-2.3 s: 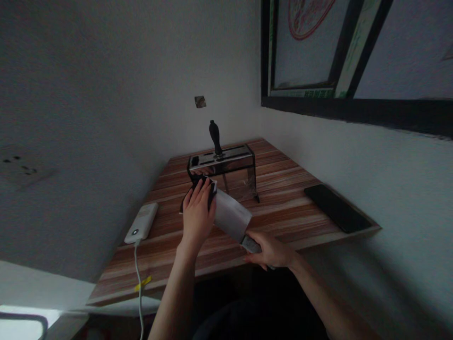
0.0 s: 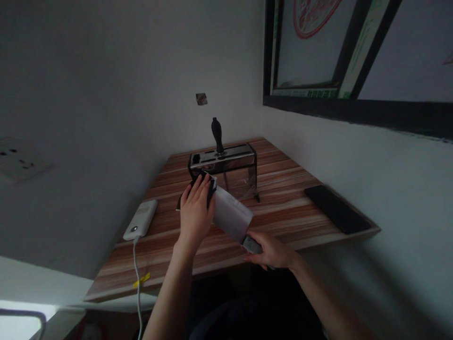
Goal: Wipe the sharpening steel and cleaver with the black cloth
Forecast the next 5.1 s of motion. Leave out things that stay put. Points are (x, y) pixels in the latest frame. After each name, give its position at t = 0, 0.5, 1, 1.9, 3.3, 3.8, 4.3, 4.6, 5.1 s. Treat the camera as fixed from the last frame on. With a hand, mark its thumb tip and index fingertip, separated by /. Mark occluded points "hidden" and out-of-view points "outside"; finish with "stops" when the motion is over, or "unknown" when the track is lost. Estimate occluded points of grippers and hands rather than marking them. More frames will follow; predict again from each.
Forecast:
steel cleaver: (232, 215) (237, 219) (229, 211) (235, 215) (231, 209) (224, 200) (235, 214) (235, 213) (211, 190)
black cloth: (200, 189) (213, 201) (245, 225) (209, 194) (245, 224) (236, 211) (206, 186) (202, 185) (225, 201)
left hand: (212, 195)/(214, 180) (230, 211)/(233, 194) (261, 239)/(266, 220) (226, 203)/(228, 188) (266, 240)/(269, 221) (255, 225)/(258, 207) (224, 190)/(225, 175) (218, 189)/(219, 173) (244, 214)/(246, 196)
right hand: (245, 261)/(240, 246) (245, 260)/(240, 246) (258, 259)/(249, 259) (245, 258)/(243, 246) (264, 261)/(257, 262) (248, 258)/(241, 246) stops

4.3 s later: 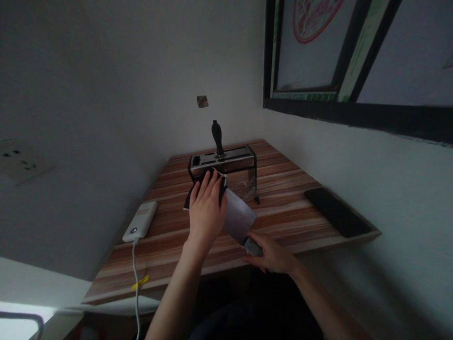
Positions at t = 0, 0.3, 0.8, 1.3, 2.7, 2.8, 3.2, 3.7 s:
steel cleaver: (234, 216) (234, 215) (211, 192) (229, 210) (234, 217) (235, 216) (223, 201) (231, 208)
black cloth: (205, 188) (202, 187) (224, 203) (246, 227) (202, 189) (206, 192) (233, 213) (244, 225)
left hand: (223, 193)/(224, 177) (218, 191)/(218, 175) (244, 216)/(246, 198) (266, 244)/(270, 224) (218, 198)/(220, 182) (223, 201)/(225, 185) (250, 227)/(254, 209) (264, 241)/(268, 222)
right hand: (243, 261)/(242, 249) (244, 262)/(244, 250) (244, 259)/(241, 248) (252, 257)/(240, 245) (244, 261)/(245, 251) (244, 260)/(245, 251) (247, 258)/(242, 249) (256, 258)/(243, 251)

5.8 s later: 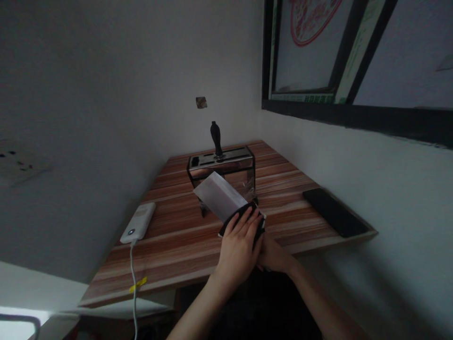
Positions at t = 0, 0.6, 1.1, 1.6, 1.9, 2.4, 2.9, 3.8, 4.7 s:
steel cleaver: (229, 205) (234, 213) (242, 219) (230, 206) (225, 200) (234, 214) (242, 219) (232, 202) (249, 205)
black cloth: (241, 220) (204, 185) (221, 199) (244, 225) (235, 213) (204, 186) (218, 196) (245, 218) (222, 219)
left hand: (260, 234)/(263, 216) (218, 191)/(219, 175) (237, 210)/(241, 194) (264, 242)/(269, 224) (252, 228)/(256, 211) (219, 194)/(221, 179) (236, 207)/(240, 192) (253, 226)/(258, 213) (219, 222)/(224, 212)
right hand: (253, 259)/(242, 253) (242, 258)/(244, 248) (242, 257)/(242, 247) unknown

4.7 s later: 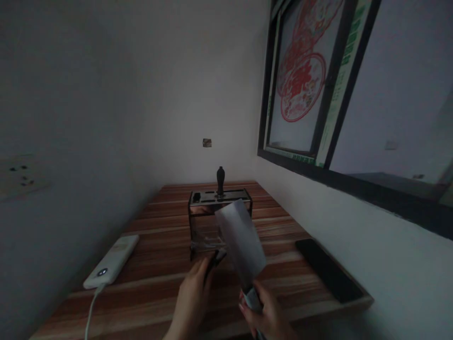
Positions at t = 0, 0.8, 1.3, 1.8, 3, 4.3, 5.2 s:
steel cleaver: (243, 251) (275, 212) (257, 119) hidden (243, 163) (232, 210) (230, 211)
black cloth: (212, 265) (232, 289) (224, 287) stops
left hand: (209, 269)/(216, 257) (230, 278)/(237, 262) (188, 219)/(184, 207) (193, 220)/(192, 209) stops
right hand: (236, 304)/(241, 300) (273, 252)/(280, 253) (266, 149)/(281, 145) unknown

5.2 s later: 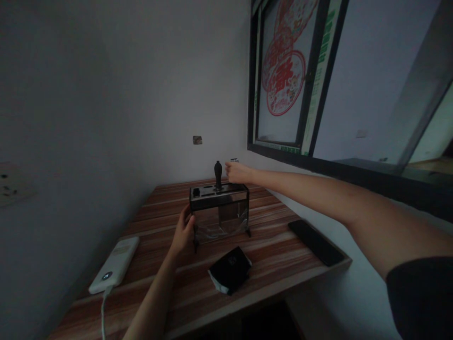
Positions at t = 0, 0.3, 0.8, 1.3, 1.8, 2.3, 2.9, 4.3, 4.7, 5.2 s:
steel cleaver: (229, 203) (229, 203) (229, 203) (229, 203) (229, 203) (229, 203) (230, 201) (230, 201) (232, 199) (251, 187)
knife rack with black-handled sharpening steel: (219, 212) (219, 212) (219, 212) (219, 212) (219, 212) (219, 212) (219, 212) (219, 212) (221, 209) (242, 199)
left hand: (195, 215)/(193, 205) (195, 214)/(193, 205) (195, 214)/(193, 205) (195, 215)/(193, 205) (195, 214)/(193, 205) (195, 215)/(193, 204) (194, 215)/(193, 205) (197, 213)/(194, 199) (200, 212)/(197, 198) (225, 200)/(219, 187)
right hand: (231, 177)/(235, 179) (231, 177)/(234, 179) (232, 177)/(233, 177) (233, 176)/(235, 177) (231, 175)/(231, 177) (231, 174)/(234, 179) (235, 172)/(228, 175) (246, 208)/(236, 193) (247, 206)/(238, 192) (267, 193)/(261, 182)

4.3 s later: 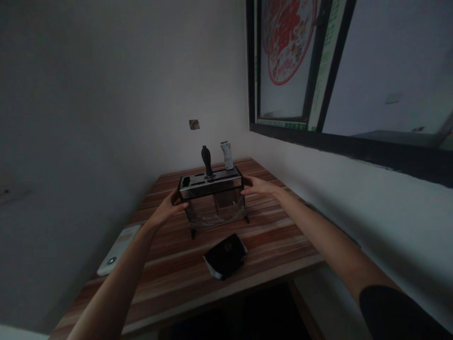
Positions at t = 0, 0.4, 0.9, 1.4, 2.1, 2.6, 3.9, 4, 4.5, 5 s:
steel cleaver: (226, 185) (227, 186) (249, 173) (263, 173) (261, 174) stops
black cloth: (225, 256) (225, 256) (225, 256) (225, 256) (225, 256) (225, 256) (226, 257) (226, 257) (263, 233) (269, 231)
knife rack with black-handled sharpening steel: (214, 198) (214, 197) (238, 185) (255, 183) stops
left hand: (189, 203)/(188, 187) (191, 201)/(190, 187) (217, 188)/(213, 174) (234, 184)/(230, 169) (234, 186)/(229, 170) (234, 186)/(229, 170) (209, 254)/(208, 257) (210, 253)/(209, 254) (247, 228)/(246, 224) (251, 228)/(252, 224)
right hand: (241, 195)/(231, 179) (242, 193)/(234, 179) (265, 178)/(259, 166) (281, 177)/(274, 166) (279, 180)/(273, 169) (278, 179)/(273, 170) (236, 246)/(239, 242) (238, 246)/(238, 242) (273, 223)/(276, 218) (282, 223)/(280, 218)

